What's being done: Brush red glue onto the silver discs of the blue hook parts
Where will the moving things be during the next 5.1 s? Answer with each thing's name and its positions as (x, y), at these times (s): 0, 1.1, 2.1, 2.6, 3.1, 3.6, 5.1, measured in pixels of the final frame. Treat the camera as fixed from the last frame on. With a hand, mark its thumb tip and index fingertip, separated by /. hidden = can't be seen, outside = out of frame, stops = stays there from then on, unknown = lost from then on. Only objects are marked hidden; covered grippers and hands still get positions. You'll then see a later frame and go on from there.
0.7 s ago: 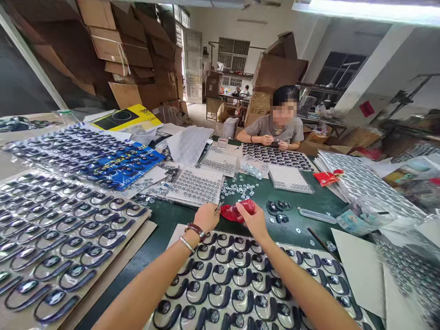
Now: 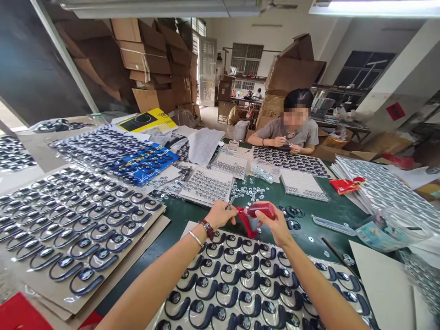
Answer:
red glue squeeze bottle: (261, 211) (268, 212) (268, 201) (222, 202) (216, 208) stops
thin metal applicator tool: (230, 204) hidden (187, 213) (193, 232) stops
crumpled red cloth: (246, 224) (244, 222) (239, 211) stops
left hand: (237, 214)/(235, 212) (240, 206)/(238, 204) (194, 217)/(198, 216) (190, 251)/(196, 237) (195, 249)/(200, 239) (195, 249)/(200, 240) (190, 242)/(196, 235)
right hand: (258, 212)/(256, 206) (267, 213)/(267, 203) (265, 195)/(256, 203) (221, 197)/(219, 210) (212, 205)/(212, 214) (210, 209)/(209, 215) (213, 208)/(213, 217)

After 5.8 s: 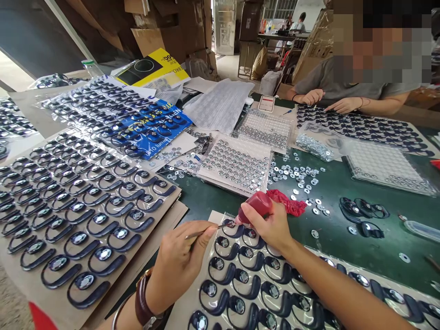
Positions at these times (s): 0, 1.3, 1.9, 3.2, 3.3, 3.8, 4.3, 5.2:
red glue squeeze bottle: (256, 207) (262, 198) (249, 222) (254, 220) (254, 220) (253, 221) (250, 225) (258, 232)
thin metal applicator tool: (205, 232) (222, 243) (217, 259) (219, 258) (219, 258) (216, 258) (203, 257) (197, 269)
left hand: (211, 233)/(218, 232) (216, 275)/(227, 259) (210, 307)/(223, 281) (208, 303)/(221, 283) (208, 304)/(221, 283) (205, 292)/(217, 277) (197, 262)/(206, 260) (188, 288)/(199, 281)
right hand: (244, 208)/(247, 216) (252, 196)/(250, 203) (234, 226)/(236, 223) (240, 220)/(242, 225) (239, 221)/(242, 227) (239, 221)/(243, 230) (236, 228)/(237, 232) (241, 238)/(242, 235)

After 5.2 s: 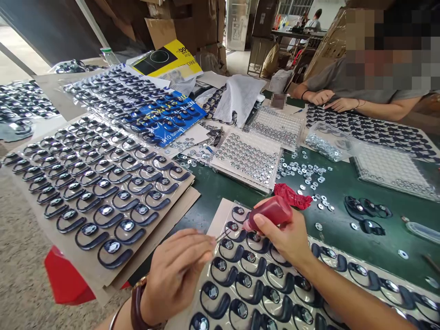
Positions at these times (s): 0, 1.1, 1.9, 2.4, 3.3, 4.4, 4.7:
red glue squeeze bottle: (269, 214) (259, 227) (261, 226) (261, 226) (259, 230) (253, 245) (250, 248)
thin metal applicator tool: (213, 241) (224, 257) (225, 255) (224, 257) (215, 254) (214, 283) (214, 285)
left hand: (206, 255)/(216, 250) (218, 305)/(227, 284) (211, 302)/(226, 280) (214, 294)/(226, 279) (206, 268)/(217, 264) outside/(212, 315) outside/(213, 319)
right hand: (254, 218)/(254, 216) (244, 232)/(246, 227) (246, 231)/(249, 229) (247, 227)/(248, 231) (246, 233)/(246, 234) (238, 249)/(240, 242) (233, 256)/(236, 246)

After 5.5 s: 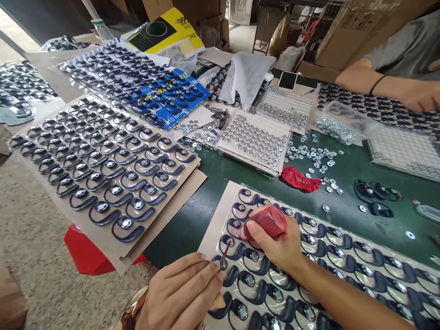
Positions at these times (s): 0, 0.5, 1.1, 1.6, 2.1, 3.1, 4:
red glue squeeze bottle: (265, 223) (263, 224) (261, 231) (271, 235) (263, 224) (252, 251) (259, 251)
thin metal applicator tool: (224, 256) (223, 256) (209, 253) (193, 252) (207, 255) (209, 290) (213, 288)
left hand: (208, 310)/(223, 283) (202, 302)/(221, 280) (202, 259)/(212, 258) (198, 253)/(209, 253) (199, 262)/(210, 259) outside/(210, 319) outside/(212, 320)
right hand: (249, 226)/(251, 221) (248, 225)/(251, 229) (245, 240)/(246, 233) (248, 245)/(253, 227) (248, 231)/(250, 226) (236, 258)/(239, 251) (240, 255)/(243, 248)

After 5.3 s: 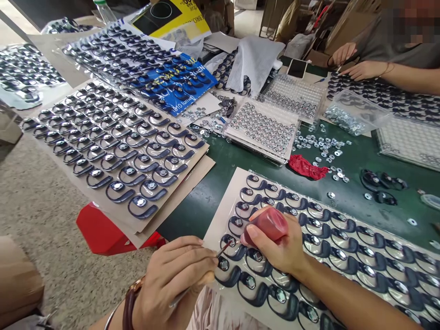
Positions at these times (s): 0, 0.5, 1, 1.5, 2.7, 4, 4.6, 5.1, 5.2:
red glue squeeze bottle: (266, 226) (262, 233) (269, 226) (262, 251) (264, 255) (254, 306) (319, 204) (326, 170) (322, 169)
thin metal applicator tool: (217, 256) (202, 255) (193, 256) (209, 295) (211, 294) (183, 281) (212, 264) (281, 192) (282, 190)
left hand: (205, 273)/(219, 268) (202, 256)/(212, 256) (198, 258)/(209, 258) outside/(208, 322) outside/(208, 320) (187, 280)/(196, 283) (207, 284)/(221, 270) (282, 215)/(288, 203) (284, 212)/(289, 200)
right hand: (248, 231)/(251, 227) (246, 240)/(249, 232) (253, 240)/(252, 233) (243, 260)/(245, 247) (245, 259)/(251, 255) (232, 329)/(235, 281) (312, 201)/(303, 202) (312, 168)/(309, 166) (308, 168)/(306, 167)

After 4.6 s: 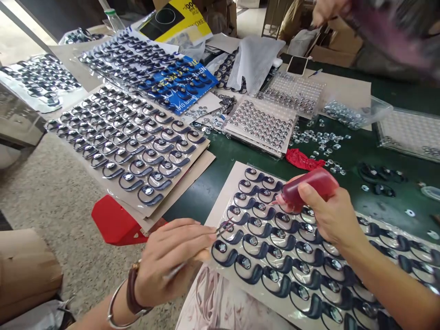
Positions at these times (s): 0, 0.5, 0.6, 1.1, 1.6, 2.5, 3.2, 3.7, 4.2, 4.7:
red glue squeeze bottle: (307, 190) (317, 160) (313, 159) (300, 163) (300, 162) (305, 161) (306, 163) (302, 167) (309, 169) (297, 175)
thin metal applicator tool: (209, 238) (274, 181) (275, 178) (274, 179) (273, 180) (273, 179) (273, 174) (257, 166) (270, 190) (271, 190)
left hand: (204, 253)/(216, 242) (274, 201)/(279, 190) (275, 198)/(281, 188) (275, 198)/(280, 191) (271, 202)/(279, 191) (269, 200)/(278, 191) (267, 186)/(280, 180) (261, 169)/(269, 168) (266, 210)/(274, 200) (268, 213)/(274, 205)
right hand: (301, 187)/(293, 189) (304, 158)/(302, 157) (300, 159)/(299, 158) (287, 165)/(288, 161) (288, 163)/(286, 163) (292, 160)/(291, 163) (293, 162)/(293, 167) (287, 170)/(290, 165) (295, 168)/(295, 167) (282, 178)/(284, 174)

